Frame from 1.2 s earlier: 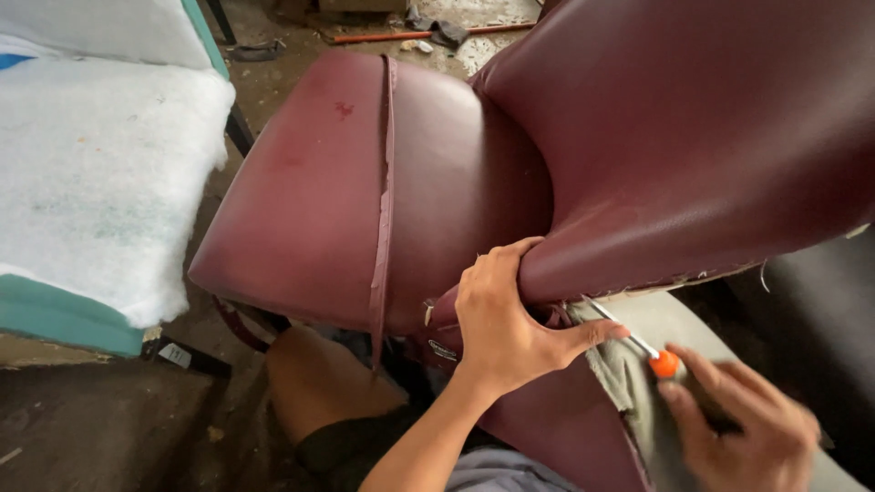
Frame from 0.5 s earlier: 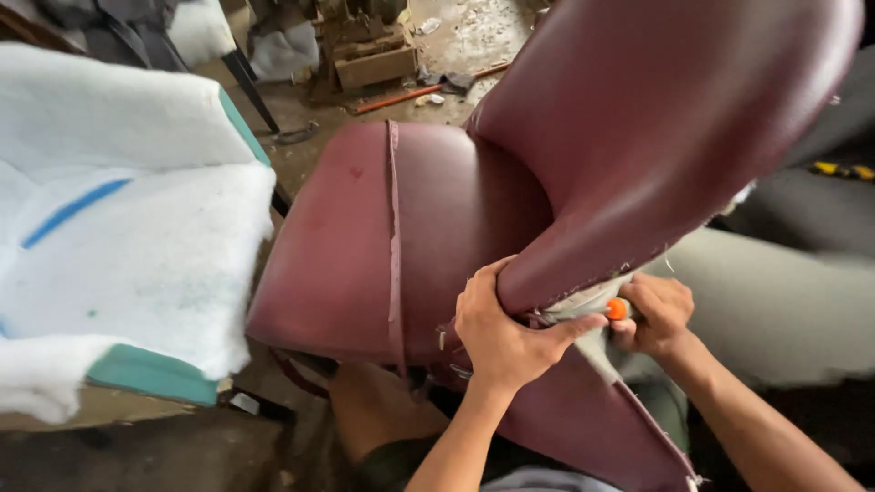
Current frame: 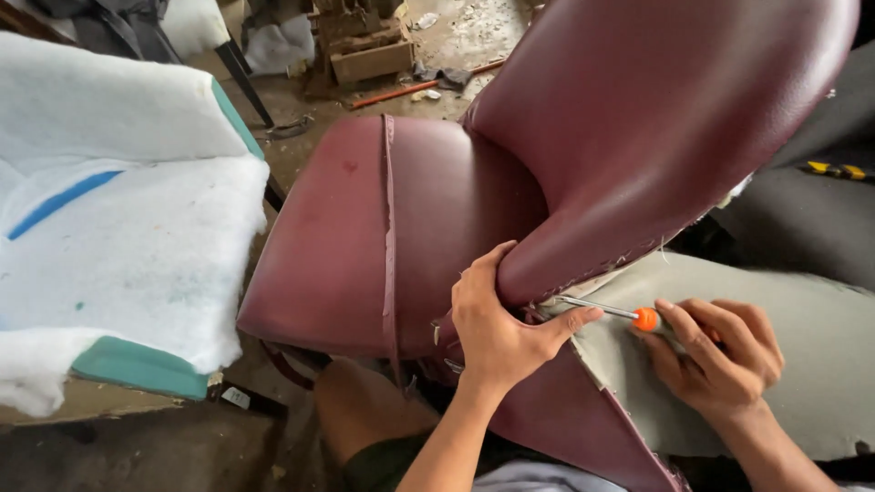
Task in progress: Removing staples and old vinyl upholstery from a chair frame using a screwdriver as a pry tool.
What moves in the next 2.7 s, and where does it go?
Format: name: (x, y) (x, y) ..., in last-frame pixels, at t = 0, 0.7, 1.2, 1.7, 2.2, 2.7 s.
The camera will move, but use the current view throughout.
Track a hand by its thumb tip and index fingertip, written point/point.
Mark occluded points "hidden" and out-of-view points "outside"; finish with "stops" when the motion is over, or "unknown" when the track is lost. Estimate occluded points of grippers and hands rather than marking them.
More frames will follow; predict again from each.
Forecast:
screwdriver with orange-collared handle: (645, 320) (650, 356) (613, 322) (629, 339) (646, 339) (659, 333)
right hand: (648, 328)/(660, 306) (646, 360)/(660, 341) (627, 318)/(615, 341) (651, 336)/(629, 346) (662, 341)/(652, 373) (657, 352)/(680, 326)

